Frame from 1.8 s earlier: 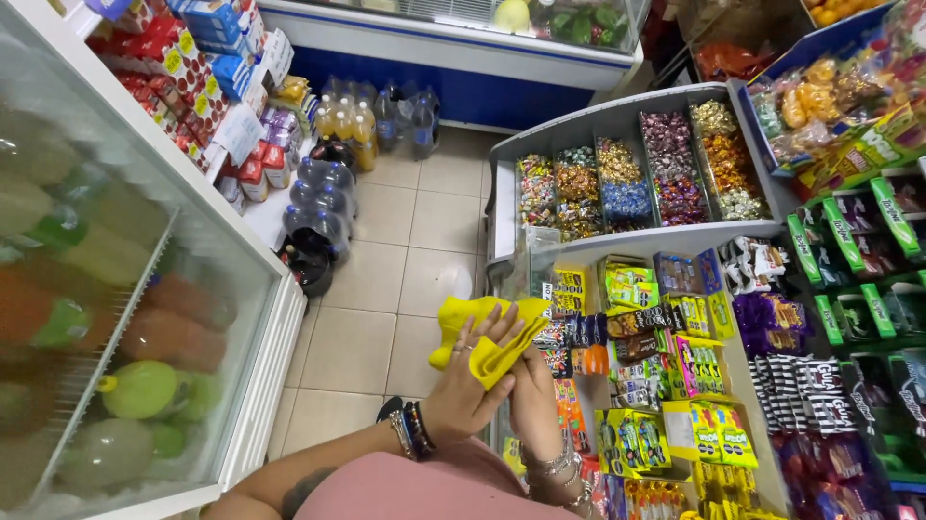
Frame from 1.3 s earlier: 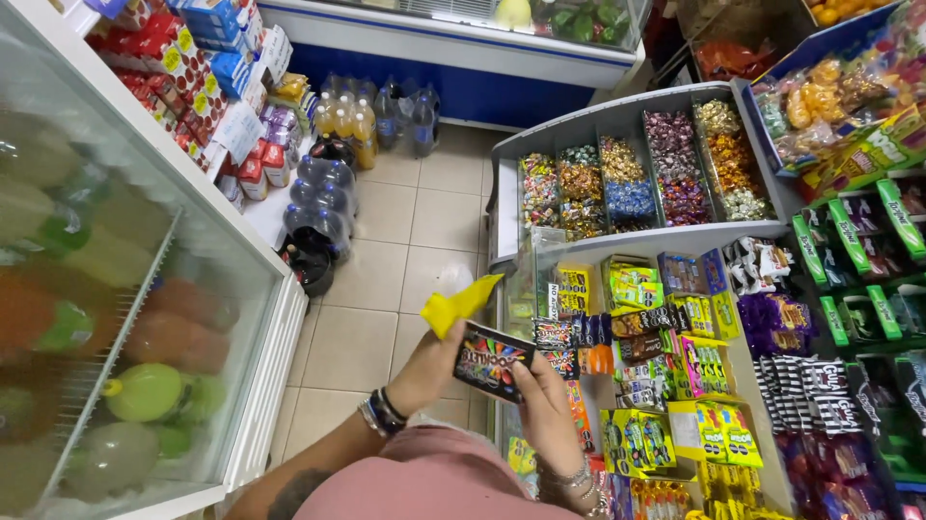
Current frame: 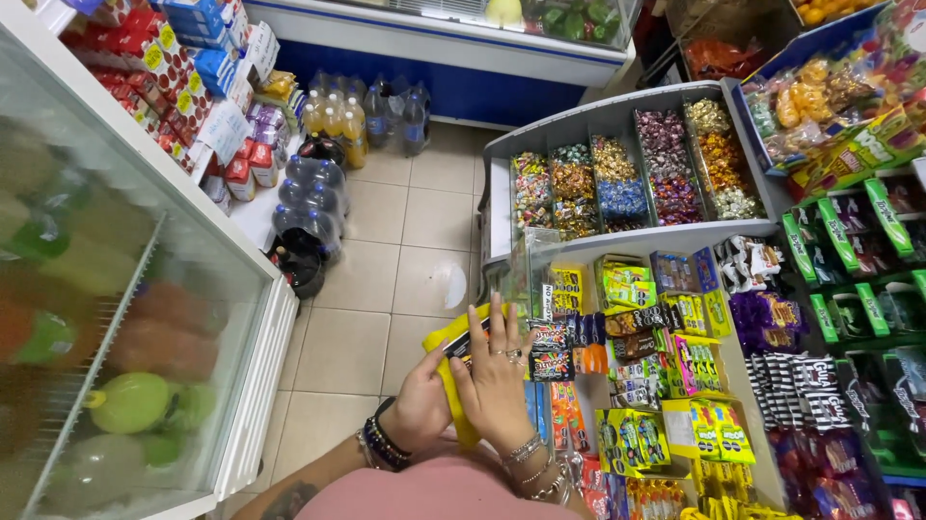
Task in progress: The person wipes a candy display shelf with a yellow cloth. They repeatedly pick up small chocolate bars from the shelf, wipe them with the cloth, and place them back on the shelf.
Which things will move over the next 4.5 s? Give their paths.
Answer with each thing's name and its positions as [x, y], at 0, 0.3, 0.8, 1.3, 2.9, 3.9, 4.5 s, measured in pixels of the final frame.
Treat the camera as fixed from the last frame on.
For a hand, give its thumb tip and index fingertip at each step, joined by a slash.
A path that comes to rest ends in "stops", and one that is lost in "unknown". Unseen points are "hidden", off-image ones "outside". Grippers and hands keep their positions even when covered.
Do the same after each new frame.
yellow cloth: [453, 368] [442, 373] [445, 347] [505, 374] [574, 471] [572, 466] [530, 447]
black candy packet: [466, 344] [472, 340] [486, 372] [555, 389] outside outside outside
left hand: [450, 341]/[483, 328] [465, 355]/[477, 333] [471, 366]/[470, 353] [542, 403]/[541, 376] [590, 483]/[576, 475] [584, 445]/[574, 445] [525, 421]/[536, 420]
right hand: [453, 356]/[469, 306] [459, 356]/[481, 307] [476, 376]/[495, 349] [547, 397]/[547, 416] outside outside outside

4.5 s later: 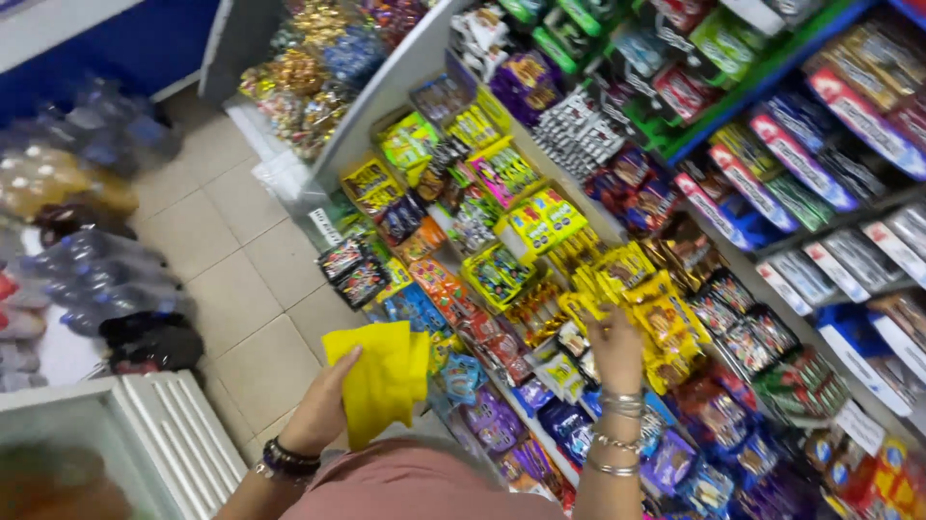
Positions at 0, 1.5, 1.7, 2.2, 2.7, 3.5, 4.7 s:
yellow cloth: [379, 376] [98, 417] [99, 402] [149, 360] [215, 415] outside outside
black candy packet: [342, 260] [345, 246] [313, 248] [82, 435] [175, 458] outside hidden
left hand: [356, 362]/[374, 348] [32, 425]/[60, 398] [33, 409]/[74, 377] [151, 367]/[187, 330] [234, 430]/[244, 388] outside outside
right hand: [586, 320]/[600, 311] [358, 260]/[389, 239] [332, 263]/[358, 242] [134, 472]/[112, 391] [205, 499]/[177, 431] outside outside

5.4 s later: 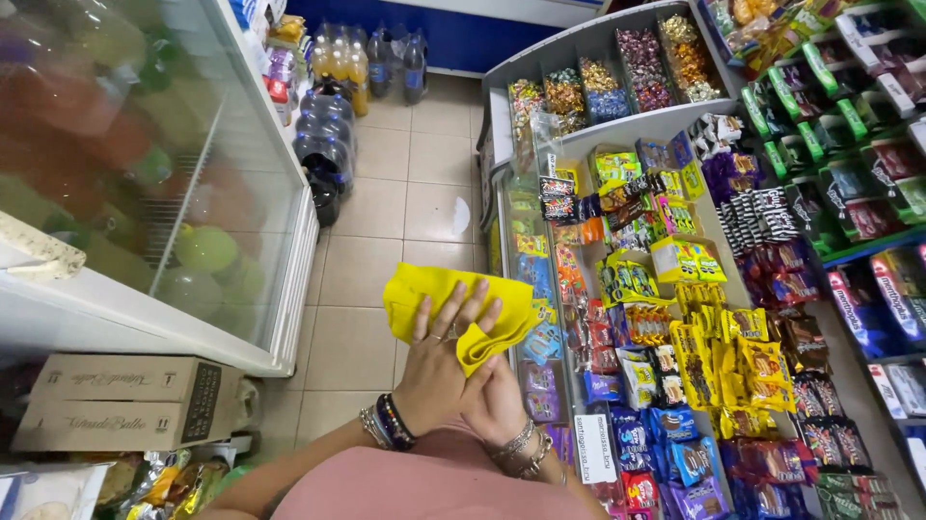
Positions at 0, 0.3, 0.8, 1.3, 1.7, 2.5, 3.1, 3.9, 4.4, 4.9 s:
yellow cloth: [460, 308] [456, 277] [463, 374] [503, 322] [489, 349] [529, 266] [516, 249] [447, 225] [423, 218] [498, 188]
black candy packet: hidden [473, 352] [473, 347] hidden hidden [656, 323] [838, 423] hidden hidden hidden
black candy packet: [558, 209] [558, 209] [558, 209] [558, 209] [558, 209] [558, 209] [558, 209] [558, 209] [560, 218] [559, 143]
left hand: [498, 355]/[502, 302] [459, 293]/[472, 272] [472, 322]/[510, 320] [462, 317]/[495, 311] [519, 350]/[528, 332] [547, 258]/[534, 258] [527, 232]/[508, 246] [441, 197]/[439, 209] [412, 190]/[416, 205] [484, 166]/[506, 178]
right hand: [488, 341]/[473, 306] [516, 341]/[467, 325] [482, 345]/[481, 294] [453, 344]/[442, 301] [525, 321]/[522, 290] [647, 332]/[651, 335] [793, 386]/[795, 382] [544, 227]/[574, 226] [563, 232]/[574, 241] [545, 182]/[550, 167]

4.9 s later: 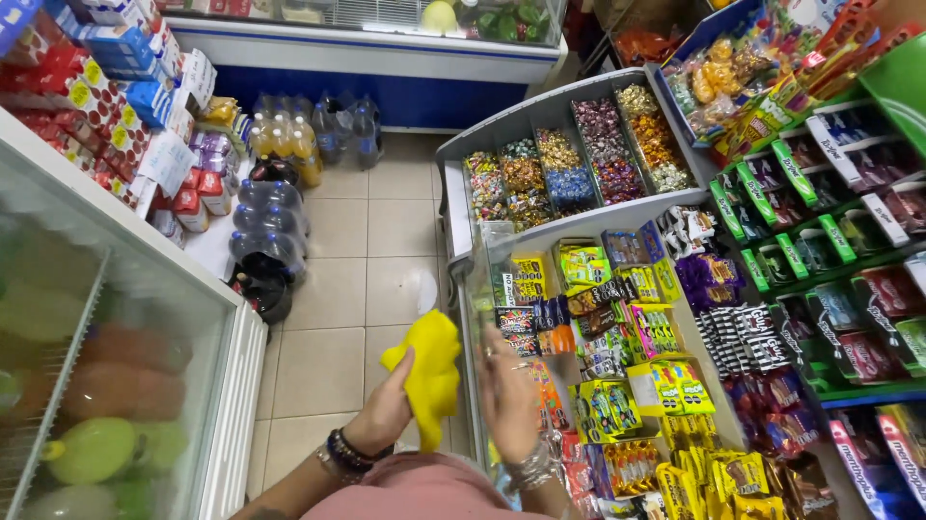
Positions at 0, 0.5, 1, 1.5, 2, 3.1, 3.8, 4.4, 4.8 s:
yellow cloth: [428, 370] [435, 347] [396, 364] [431, 440] [443, 376] [426, 376] [454, 378] [531, 408] [495, 407]
black candy packet: [485, 361] [443, 365] [394, 407] [425, 413] [384, 444] [454, 398] [491, 377] [513, 458] [660, 494]
left hand: [408, 350]/[440, 347] [427, 351]/[457, 340] [388, 364]/[417, 365] [398, 375]/[455, 383] [401, 392]/[425, 373] [454, 389]/[457, 370] [473, 399]/[468, 346] [535, 413]/[536, 406] [487, 364]/[502, 360]
right hand: [483, 365]/[488, 345] [441, 396]/[441, 387] [404, 435]/[414, 444] [461, 394]/[470, 397] [383, 457]/[381, 391] [459, 397]/[470, 375] [487, 390]/[502, 365] [496, 458]/[503, 478] [649, 504]/outside

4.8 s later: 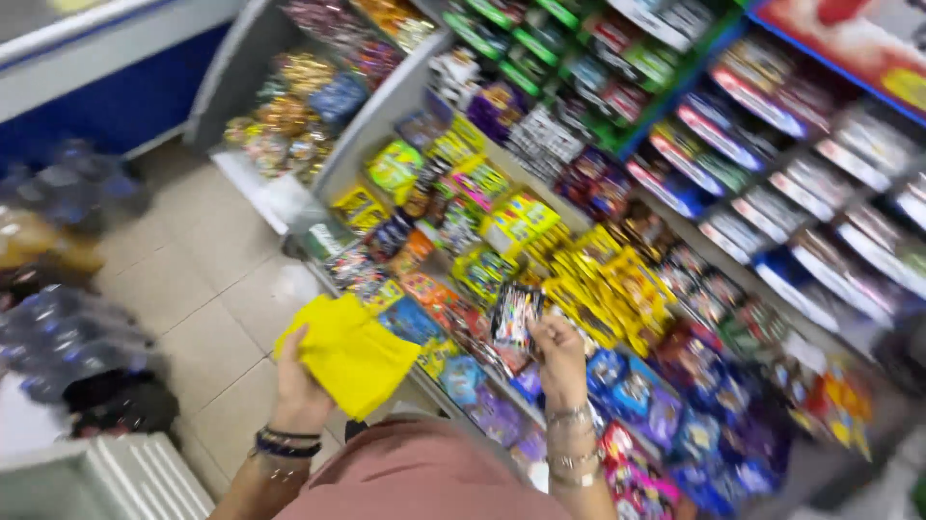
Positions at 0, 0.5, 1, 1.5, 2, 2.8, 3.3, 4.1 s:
yellow cloth: [352, 352] [374, 360] [359, 378] [356, 392] [356, 385] [157, 342] [130, 319] [249, 457]
black candy packet: [515, 316] [703, 294] [701, 293] [710, 288] [704, 288] hidden hidden hidden
black candy packet: [347, 267] [347, 267] [347, 267] [347, 267] [347, 267] [351, 258] [332, 237] [208, 448]
left hand: [310, 325]/[334, 307] [357, 324]/[364, 331] [339, 347]/[338, 361] [333, 361]/[334, 376] [318, 362]/[336, 352] [109, 336]/[141, 322] [72, 324]/[110, 301] [211, 415]/[245, 377]
right hand: [526, 325]/[540, 341] [685, 306]/[685, 311] [676, 305]/[688, 298] [701, 296]/[699, 296] [616, 294]/[606, 297] [351, 288]/[386, 244] [342, 257]/[365, 219] [259, 457]/[212, 417]

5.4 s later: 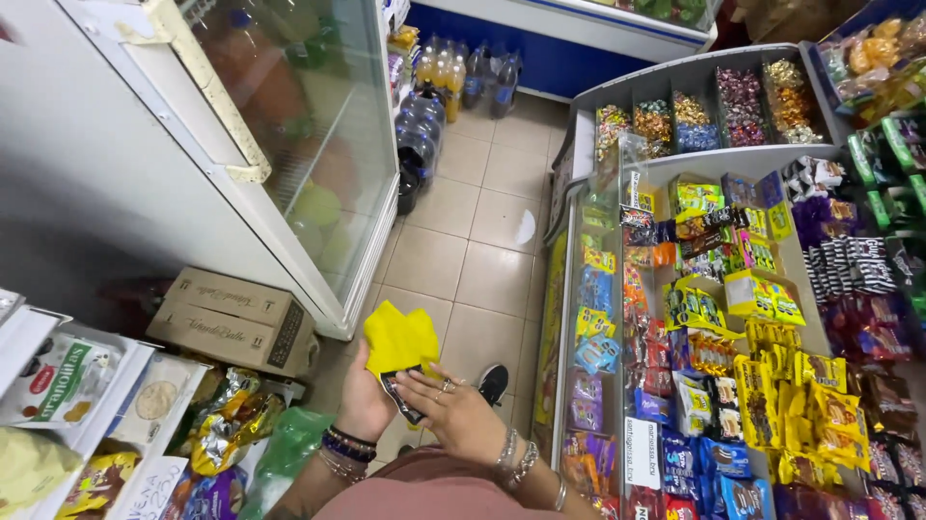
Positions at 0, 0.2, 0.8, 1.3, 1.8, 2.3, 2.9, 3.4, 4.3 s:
yellow cloth: [401, 341] [424, 335] [480, 308] [515, 346] [567, 331] [581, 258] [625, 237] [621, 223] [559, 246]
black candy packet: [407, 393] [430, 379] hidden hidden hidden [652, 248] [684, 251] [789, 343] [918, 462]
left hand: [366, 335]/[406, 331] [390, 330]/[427, 325] [492, 316]/[526, 301] [508, 313]/[545, 310] [546, 291]/[583, 310] [610, 273]/[610, 262] [649, 262]/[641, 239] [636, 218]/[624, 217] [564, 231]/[555, 228]
right hand: [417, 416]/[397, 385] [448, 367]/[444, 364] [445, 346]/[430, 303] [547, 296]/[539, 267] [654, 304]/[635, 298] [638, 266]/[655, 263] [649, 287]/[649, 295] [740, 376]/[736, 391] [880, 483]/[881, 494]

